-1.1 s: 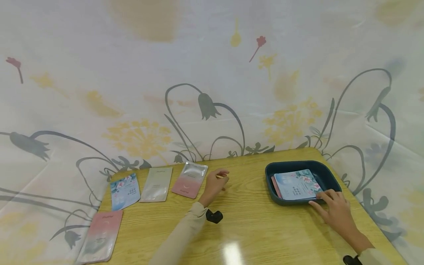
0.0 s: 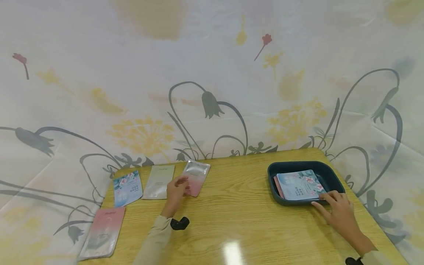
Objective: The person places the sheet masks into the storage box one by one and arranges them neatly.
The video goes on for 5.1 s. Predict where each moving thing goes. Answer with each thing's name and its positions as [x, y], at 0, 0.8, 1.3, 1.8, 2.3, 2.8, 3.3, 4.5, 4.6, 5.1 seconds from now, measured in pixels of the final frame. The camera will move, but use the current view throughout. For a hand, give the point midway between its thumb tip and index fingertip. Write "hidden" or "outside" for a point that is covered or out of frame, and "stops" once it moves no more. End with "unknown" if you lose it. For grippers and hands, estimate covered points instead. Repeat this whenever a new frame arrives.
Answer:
pink and silver sheet mask packet: [194, 178] [194, 178] [194, 179] [195, 178] [201, 179] [204, 177] [209, 179] [234, 178] [236, 178] [246, 178]
left hand: [190, 179] [179, 189] [180, 184] [185, 183] [191, 181] [194, 178] [199, 179] [219, 179] [221, 178] [231, 177]

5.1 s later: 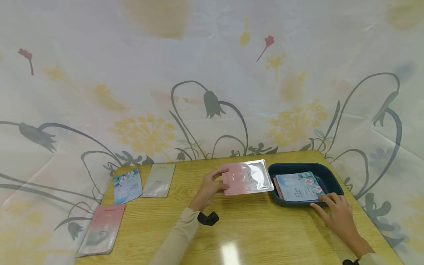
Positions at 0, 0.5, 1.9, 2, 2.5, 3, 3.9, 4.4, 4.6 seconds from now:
pink and silver sheet mask packet: [246, 177] [259, 178] [288, 177] [290, 178] [298, 179] [300, 183] [306, 186] stops
left hand: [231, 177] [242, 175] [272, 175] [274, 174] [285, 175] [287, 180] [289, 187] [288, 181] [282, 177]

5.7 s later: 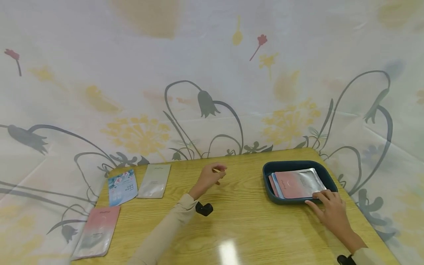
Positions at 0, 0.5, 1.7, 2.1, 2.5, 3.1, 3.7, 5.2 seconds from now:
pale green and silver sheet mask packet: [154, 181] [154, 181] [154, 181] [154, 181] [154, 181] [155, 181] [157, 180] [169, 181]
left hand: [228, 170] [207, 173] [157, 187] [146, 194] [145, 196] [147, 192] [154, 191] [161, 186]

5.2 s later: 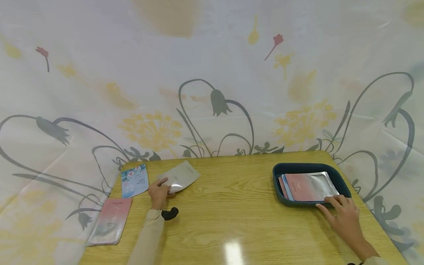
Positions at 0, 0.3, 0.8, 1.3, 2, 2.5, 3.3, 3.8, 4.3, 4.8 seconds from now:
pale green and silver sheet mask packet: [179, 177] [184, 176] [195, 173] [207, 171] [223, 170] [242, 167] [277, 169] [289, 170] [301, 173] [309, 179]
left hand: [171, 181] [177, 179] [186, 175] [197, 174] [211, 172] [228, 169] [261, 168] [275, 168] [289, 170] [299, 174]

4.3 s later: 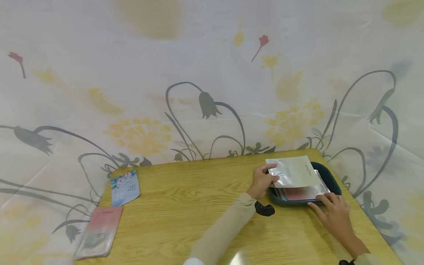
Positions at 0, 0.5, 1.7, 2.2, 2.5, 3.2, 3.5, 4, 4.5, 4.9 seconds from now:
pale green and silver sheet mask packet: [292, 172] [300, 178] [303, 185] stops
left hand: [280, 170] [290, 174] [289, 178] [282, 175] [270, 177] [234, 172] [216, 174] [181, 178] [156, 190] [136, 201]

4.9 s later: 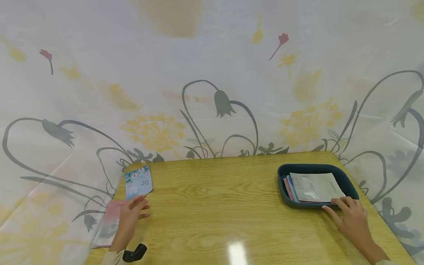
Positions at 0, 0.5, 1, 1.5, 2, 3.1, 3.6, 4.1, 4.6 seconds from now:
pink and silver sheet mask packet: [113, 222] [113, 222] [117, 222] [116, 226] [116, 226] hidden [128, 219] [130, 224] [132, 219]
left hand: [149, 196] [132, 209] [117, 226] [103, 240] [104, 245] unknown

